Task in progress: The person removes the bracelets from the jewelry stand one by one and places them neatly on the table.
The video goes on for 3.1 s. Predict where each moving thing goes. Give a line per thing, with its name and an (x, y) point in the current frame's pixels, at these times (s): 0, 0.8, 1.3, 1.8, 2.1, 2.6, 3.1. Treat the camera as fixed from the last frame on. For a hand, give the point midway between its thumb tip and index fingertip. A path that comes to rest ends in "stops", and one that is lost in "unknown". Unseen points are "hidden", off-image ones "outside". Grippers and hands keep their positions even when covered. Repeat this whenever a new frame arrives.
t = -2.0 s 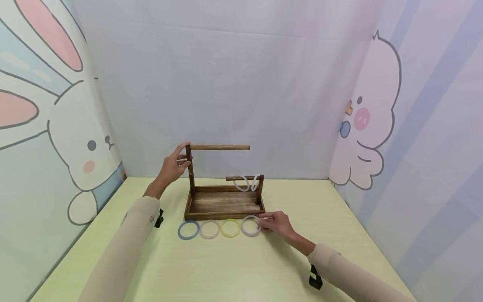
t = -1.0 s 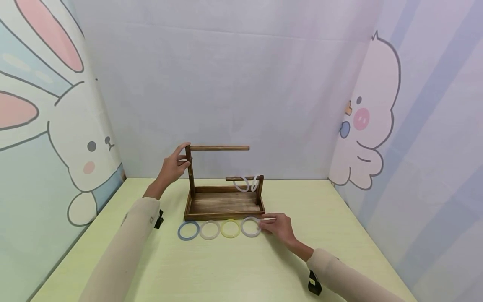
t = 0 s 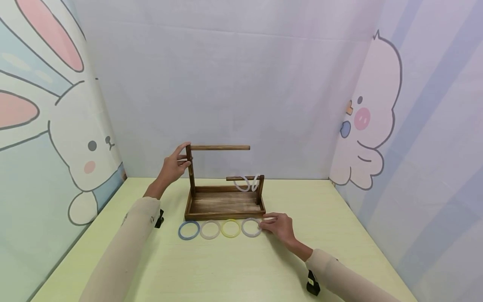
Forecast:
right hand: (262, 224) (262, 223) (262, 224) (262, 224) (262, 223) (259, 217) (255, 208)

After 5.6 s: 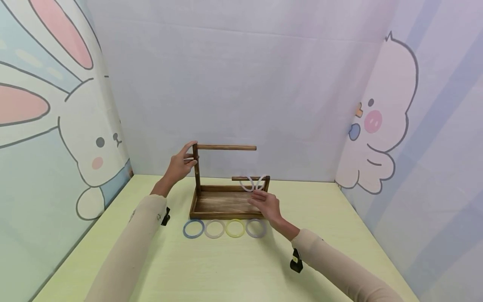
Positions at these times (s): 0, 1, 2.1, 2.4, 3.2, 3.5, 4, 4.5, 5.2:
pale pinkish lavender bracelet: (248, 184) (247, 184) (246, 184) (244, 184) (238, 184) (235, 185) (229, 188) (223, 193) (214, 207)
right hand: (251, 198) (247, 196) (247, 193) (248, 192) (242, 191) (239, 191) (234, 193) (229, 198) (221, 212)

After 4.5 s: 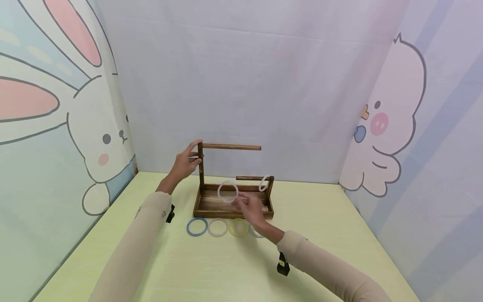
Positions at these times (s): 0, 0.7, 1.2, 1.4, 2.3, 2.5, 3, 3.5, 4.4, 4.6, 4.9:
pale pinkish lavender bracelet: (228, 192) (219, 206) (213, 215) (211, 220) (207, 235) (206, 236) (208, 238) (206, 245) stops
right hand: (234, 198) (225, 211) (219, 221) (218, 224) (214, 237) stops

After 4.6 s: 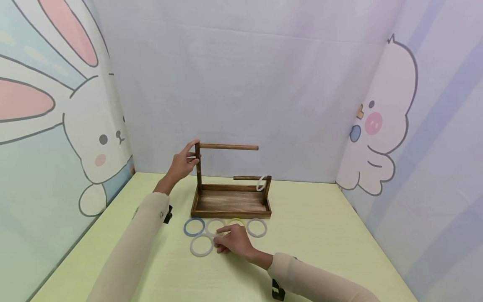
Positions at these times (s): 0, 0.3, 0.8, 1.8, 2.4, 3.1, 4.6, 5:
right hand: (213, 239) (213, 239) (214, 238) (236, 218) (248, 208) (257, 198) (256, 187) (256, 186)

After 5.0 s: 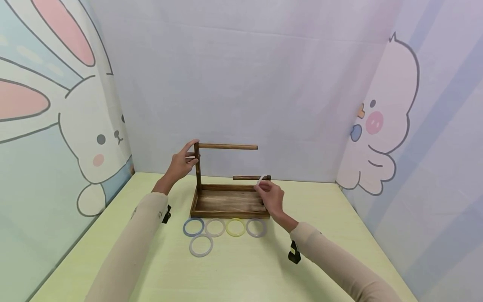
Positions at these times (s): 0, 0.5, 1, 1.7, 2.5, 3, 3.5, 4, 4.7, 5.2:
white bracelet: (261, 183) (260, 183) (248, 183) (239, 183) (234, 184) (230, 189) (228, 199) (227, 211) (223, 225) (221, 233)
right hand: (256, 187) (257, 186) (253, 186) (245, 186) (240, 186) (237, 190) (235, 200) (235, 212) (230, 224) (229, 232)

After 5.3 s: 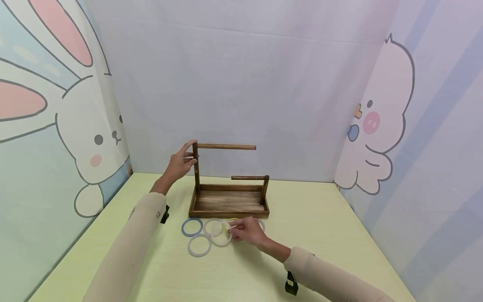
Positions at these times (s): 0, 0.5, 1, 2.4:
white bracelet: (220, 234) (221, 238) (223, 244) (222, 246)

